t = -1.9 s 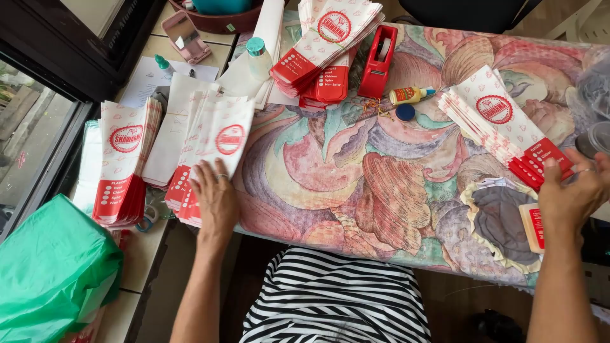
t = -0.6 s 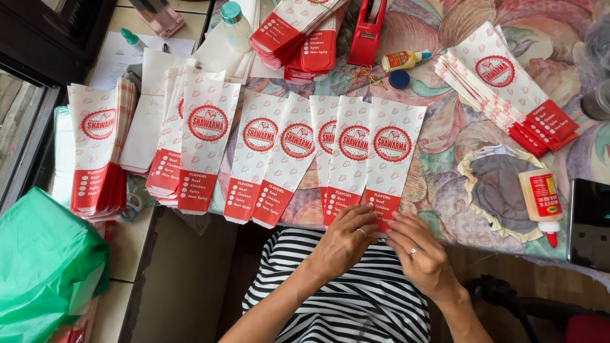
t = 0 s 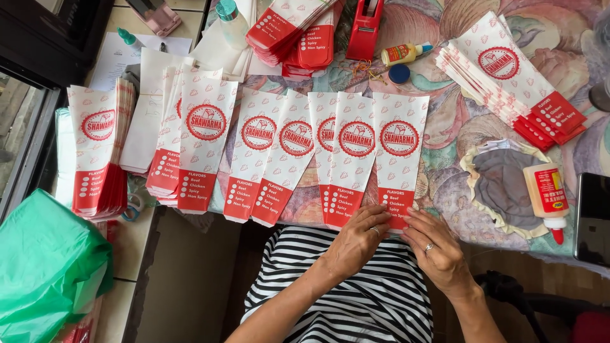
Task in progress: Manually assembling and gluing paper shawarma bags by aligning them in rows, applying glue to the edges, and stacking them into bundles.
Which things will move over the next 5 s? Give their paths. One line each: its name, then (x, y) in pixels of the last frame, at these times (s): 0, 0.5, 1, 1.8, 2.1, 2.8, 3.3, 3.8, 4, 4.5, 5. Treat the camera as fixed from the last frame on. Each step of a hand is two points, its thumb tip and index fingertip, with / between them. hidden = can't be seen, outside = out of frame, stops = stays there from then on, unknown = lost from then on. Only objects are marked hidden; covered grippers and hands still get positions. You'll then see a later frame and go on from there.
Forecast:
red and white shawarma paper bag: (397, 159) (398, 158) (399, 159) (448, 164) stops
red and white shawarma paper bag: (351, 159) (351, 159) (351, 159) (403, 161) (410, 161) (406, 161) (406, 161) (408, 161) (415, 161) stops
red and white shawarma paper bag: (323, 155) (323, 155) (323, 155) (323, 155) (323, 155) (323, 155) (323, 155) (323, 155) (323, 155) (382, 156) (383, 156)
left hand: (392, 232)/(393, 221) (390, 222)/(392, 217) (379, 221)/(392, 216) (403, 219)/(426, 196) (395, 220)/(404, 209) (400, 226)/(397, 222) (388, 222)/(403, 213) (398, 224)/(410, 209) (387, 220)/(398, 202) (386, 213)/(389, 183) (371, 223)/(373, 212)
right hand: (400, 236)/(403, 229) (402, 225)/(407, 225) (416, 225)/(407, 215) (447, 230)/(442, 218) (428, 234)/(430, 221) (410, 229)/(410, 226) (429, 227)/(416, 218) (438, 231)/(443, 216) (435, 231)/(440, 214) (407, 227)/(405, 216) (386, 228)/(388, 219)

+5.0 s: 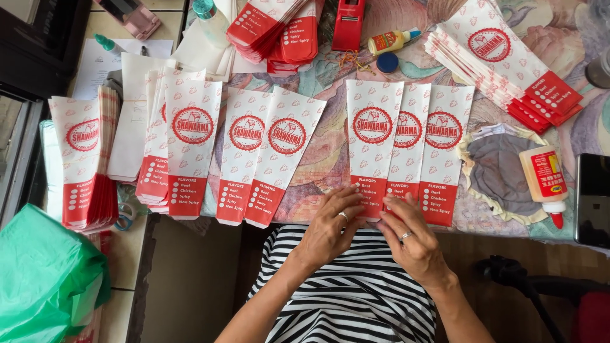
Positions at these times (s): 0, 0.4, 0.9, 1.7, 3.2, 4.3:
red and white shawarma paper bag: (278, 157) (278, 157) (278, 157) (334, 149) stops
red and white shawarma paper bag: (241, 155) (241, 155) (241, 155) (241, 155) (241, 155) (309, 146)
left hand: (364, 219)/(365, 208) (365, 226)/(365, 215) (355, 211)/(361, 206) (349, 196)/(340, 165) (327, 208)/(328, 208) (316, 195)/(316, 166)
right hand: (379, 223)/(381, 214) (374, 225)/(375, 218) (377, 218)/(378, 211) (376, 219)/(369, 207) (339, 213)/(341, 214) (346, 215)/(333, 205)

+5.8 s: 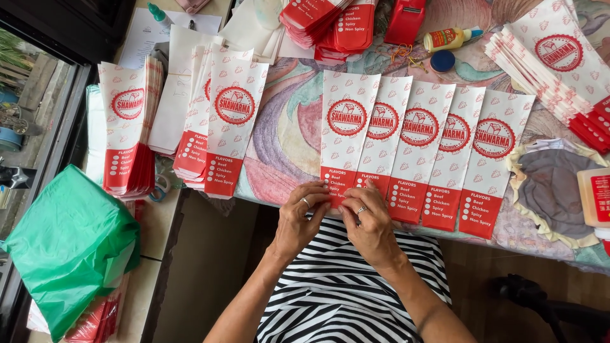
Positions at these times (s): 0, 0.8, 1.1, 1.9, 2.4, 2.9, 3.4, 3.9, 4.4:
red and white shawarma paper bag: (230, 130) (228, 131) (274, 139) (308, 138) stops
red and white shawarma paper bag: hidden hidden (212, 114) (212, 114) (212, 114) (212, 114) (212, 114) (210, 122) (278, 136)
left hand: (330, 203)/(331, 199) (271, 172)/(263, 151) (305, 181)/(293, 157) (302, 183)/(309, 172) (297, 204)/(298, 199) (298, 197)/(298, 190) (243, 172)/(240, 159) (201, 159)/(205, 153) (279, 180)/(278, 170)
right hand: (339, 205)/(343, 204) (342, 206)/(338, 200) (345, 210)/(337, 202) (343, 208)/(334, 198) (306, 207)/(309, 203) (308, 200)/(311, 199) (309, 201)/(308, 198) (307, 201)/(307, 196) (308, 202)/(300, 194)

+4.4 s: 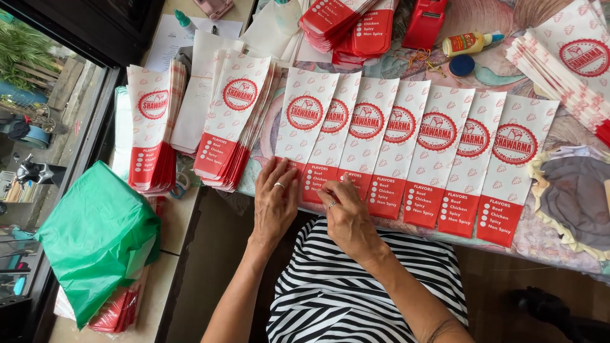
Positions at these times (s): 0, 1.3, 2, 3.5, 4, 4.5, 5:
large white glue bottle with red nozzle: outside outside outside hidden outside outside (602, 199)
left hand: (296, 179)/(296, 170) (280, 192)/(280, 190) (277, 190)/(279, 183) (288, 195)/(291, 178) (286, 192)/(281, 160) stops
right hand: (324, 203)/(317, 194) (289, 194)/(293, 195) (307, 193)/(296, 185) unknown

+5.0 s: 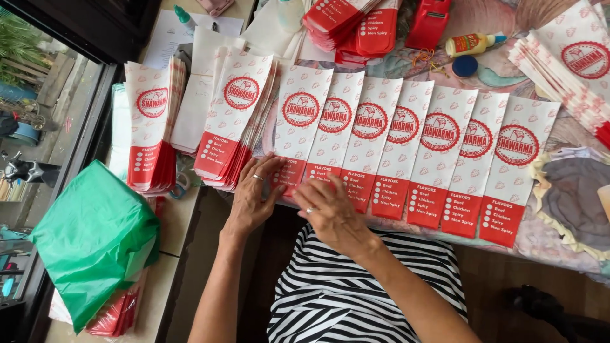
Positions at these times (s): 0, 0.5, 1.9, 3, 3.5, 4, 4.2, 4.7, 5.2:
large white glue bottle with red nozzle: (605, 200) (605, 200) outside (592, 274) (556, 262) (549, 257) (591, 276) (531, 250) (533, 252)
left hand: (288, 187)/(283, 161) (281, 186)/(283, 164) (482, 231)/(521, 207) (496, 238)/(517, 206) (467, 232)/(513, 208) (477, 233)/(522, 205) (477, 227)/(525, 207) (450, 231)/(475, 199) (454, 233)/(472, 199)
right hand: (300, 211)/(295, 195) (299, 215)/(298, 200) (606, 273)/outside (573, 272)/(609, 270) (541, 262)/(575, 260) (534, 259)/(568, 255) (575, 274)/(605, 276) (516, 253)/(543, 244) (515, 254)/(547, 247)

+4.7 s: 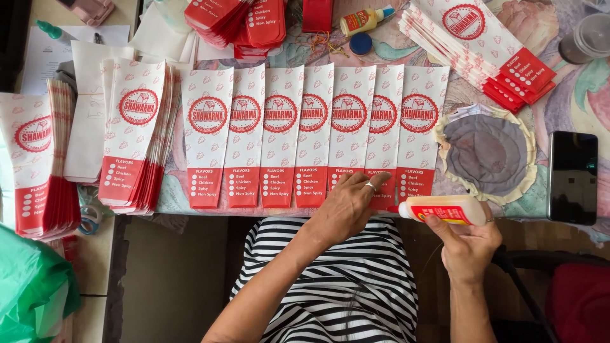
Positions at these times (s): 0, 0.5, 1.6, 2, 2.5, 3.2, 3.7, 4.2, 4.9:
large white glue bottle with red nozzle: (443, 211) (445, 212) (425, 205) (378, 205) (402, 208) (417, 207) (355, 200) (370, 200) (377, 200)
left hand: (372, 208)/(386, 174) (377, 210)/(383, 174) (340, 196)/(350, 167) (335, 211)/(344, 172) (335, 204)/(339, 171) (330, 196)/(339, 170) (298, 212)/(306, 174) (302, 206)/(302, 170) (292, 196)/(303, 171)
right hand: (430, 217)/(452, 203) (430, 217)/(456, 205) (416, 211)/(435, 200) (363, 217)/(384, 198) (389, 214)/(410, 203) (404, 212)/(423, 199) (340, 214)/(359, 192) (358, 212)/(379, 192) (364, 211)/(386, 191)

